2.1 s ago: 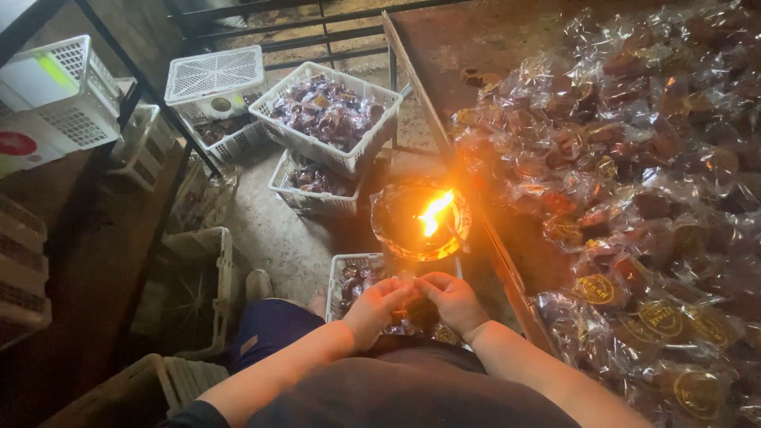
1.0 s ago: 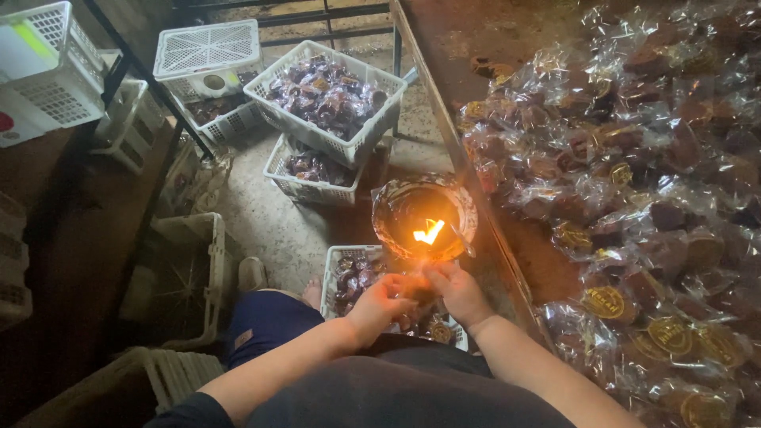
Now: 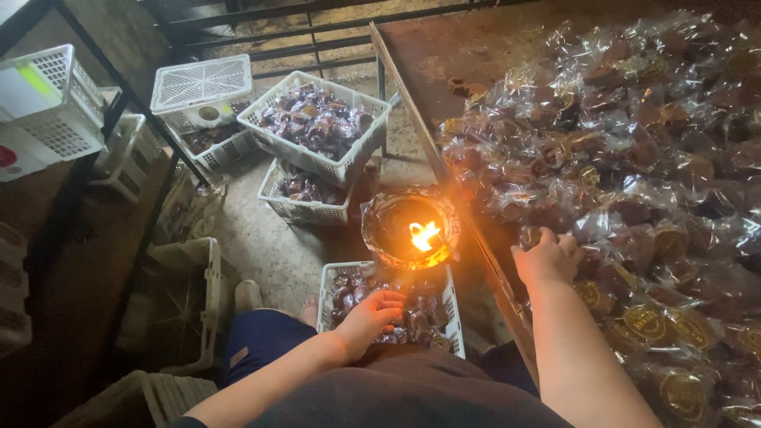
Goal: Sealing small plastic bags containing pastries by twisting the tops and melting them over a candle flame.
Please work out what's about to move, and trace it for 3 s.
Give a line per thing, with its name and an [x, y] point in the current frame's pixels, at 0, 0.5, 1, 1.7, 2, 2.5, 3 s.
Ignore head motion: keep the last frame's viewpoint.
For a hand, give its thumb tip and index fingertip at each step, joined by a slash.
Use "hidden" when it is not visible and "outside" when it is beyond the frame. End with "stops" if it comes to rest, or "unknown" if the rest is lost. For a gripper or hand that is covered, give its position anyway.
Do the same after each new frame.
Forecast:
pastry in clear plastic bag: [534, 239] [418, 280] [403, 310] [422, 283] [427, 273] [403, 307] hidden
left hand: [399, 313]/[404, 300] [379, 281]/[407, 281] [408, 307]/[398, 300] [379, 276]/[375, 267] [394, 286]/[392, 279] [397, 310]/[399, 293] [389, 316]/[389, 305]
right hand: [516, 246]/[541, 235] [412, 311]/[400, 260] [411, 285]/[406, 286] [424, 269]/[427, 270] [427, 262]/[429, 269] [406, 298]/[413, 288] [414, 275]/[413, 281]

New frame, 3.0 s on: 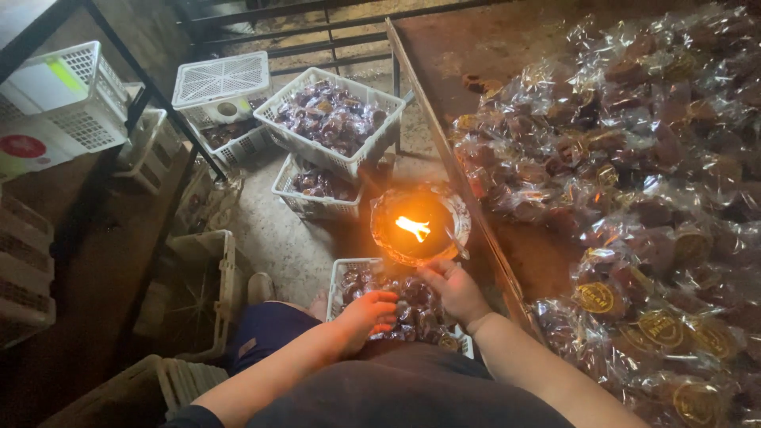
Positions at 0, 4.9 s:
left hand: [395, 310]/[396, 300] [296, 332]/[269, 300]
right hand: [421, 270]/[420, 275] [652, 232]/[696, 198]

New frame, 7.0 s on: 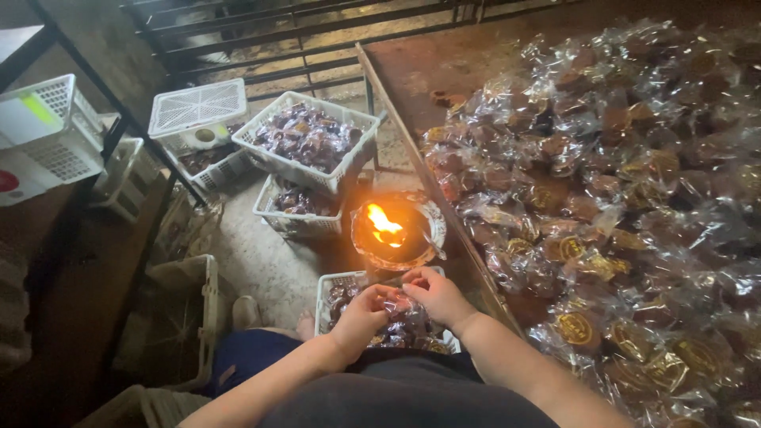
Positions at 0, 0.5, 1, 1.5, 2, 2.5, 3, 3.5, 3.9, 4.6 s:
pastry in clear plastic bag: [485, 235] [488, 239] [399, 280] [395, 307] [407, 309] [406, 293] [408, 290] [404, 304] hidden hidden
pastry in clear plastic bag: [518, 251] [518, 251] [518, 251] [518, 251] [518, 251] [518, 251] [518, 251] [518, 251] [517, 246] [392, 286]
left hand: [400, 310]/[400, 295] [392, 301]/[393, 293] [379, 279]/[374, 261] [404, 297]/[396, 281] [404, 288]/[402, 289] [371, 270]/[370, 265] [406, 303]/[397, 291] [397, 314]/[398, 298] [393, 312]/[387, 297] [395, 296]/[396, 281]
right hand: [406, 285]/[404, 280] [473, 246]/[475, 239] [418, 272]/[423, 259] [405, 287]/[403, 285] [404, 286]/[404, 285] [405, 280]/[405, 280] [409, 271]/[403, 276] [405, 286]/[411, 280] [489, 255]/[510, 238] [392, 304]/[401, 268]

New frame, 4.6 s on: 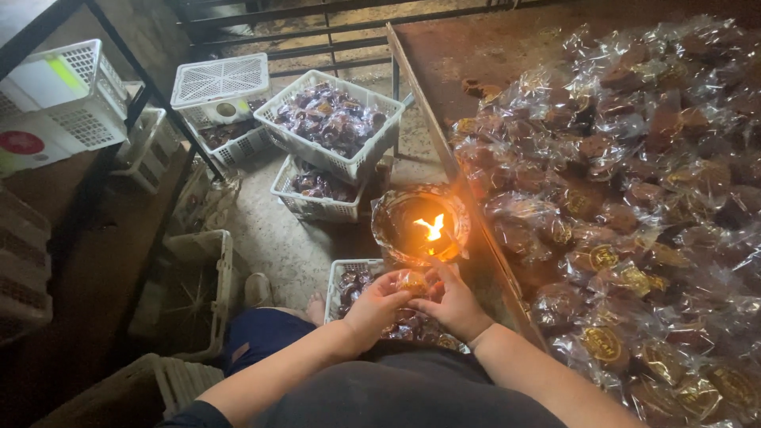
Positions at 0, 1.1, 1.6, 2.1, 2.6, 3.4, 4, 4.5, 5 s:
pastry in clear plastic bag: [413, 283] [403, 287] [404, 288] [405, 301] [441, 275] [422, 300] hidden hidden hidden
pastry in clear plastic bag: [515, 239] [515, 239] [515, 239] [515, 239] [515, 239] [515, 239] [517, 236] [418, 291] [413, 275]
left hand: [414, 292]/[416, 276] [416, 294]/[410, 278] [415, 303]/[406, 274] [403, 276]/[401, 278] [395, 273]/[397, 271] [415, 313]/[417, 292] [417, 307]/[416, 289] [414, 296]/[415, 291] [416, 282]/[421, 271]
right hand: [410, 300]/[421, 263] [423, 285]/[428, 263] [426, 278]/[423, 277] [408, 300]/[407, 292] [444, 258]/[447, 261] [428, 285]/[431, 268] [520, 233]/[522, 238] [426, 275]/[417, 276] [410, 297]/[417, 260]

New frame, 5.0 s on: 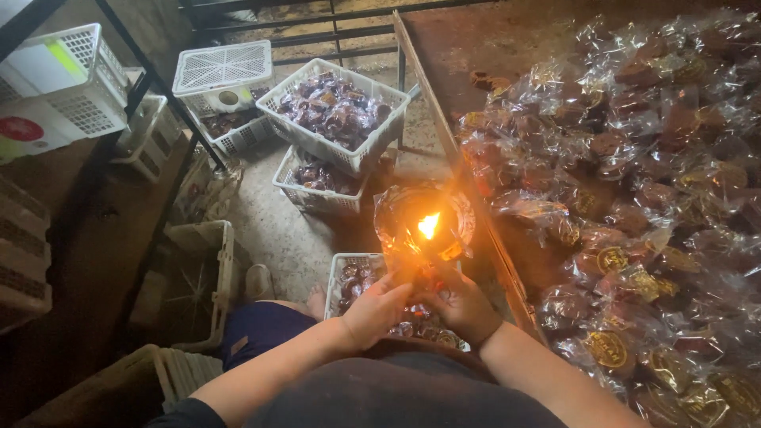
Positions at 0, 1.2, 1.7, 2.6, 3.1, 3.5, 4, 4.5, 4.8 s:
pastry in clear plastic bag: [416, 273] [411, 285] [415, 277] [408, 298] [406, 291] [413, 306] [409, 304] [434, 278] [414, 308]
left hand: [418, 281]/[424, 269] [411, 287]/[417, 295] [425, 297]/[437, 298] [408, 301]/[401, 275] [415, 306]/[407, 283] [416, 292]/[412, 287] [404, 277]/[400, 272] [422, 292]/[417, 276] [419, 307]/[410, 287]
right hand: [412, 295]/[420, 257] [411, 301]/[408, 279] [420, 286]/[425, 273] [420, 288]/[423, 289] [414, 287]/[423, 272] [422, 284]/[421, 283] [413, 293]/[412, 292] [437, 258]/[438, 265] [416, 293]/[420, 304]

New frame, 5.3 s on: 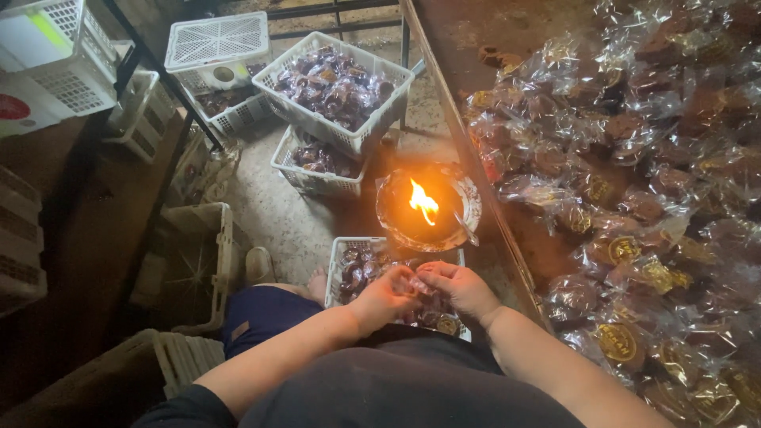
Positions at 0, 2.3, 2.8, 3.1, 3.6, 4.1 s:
pastry in clear plastic bag: hidden hidden hidden [663, 228] [661, 235] [476, 212]
right hand: [415, 274]/[424, 281] [510, 234]/[513, 222] [604, 226]/[612, 211] [630, 231]/[688, 217] [640, 238]/[654, 229] [454, 257]/[472, 209]

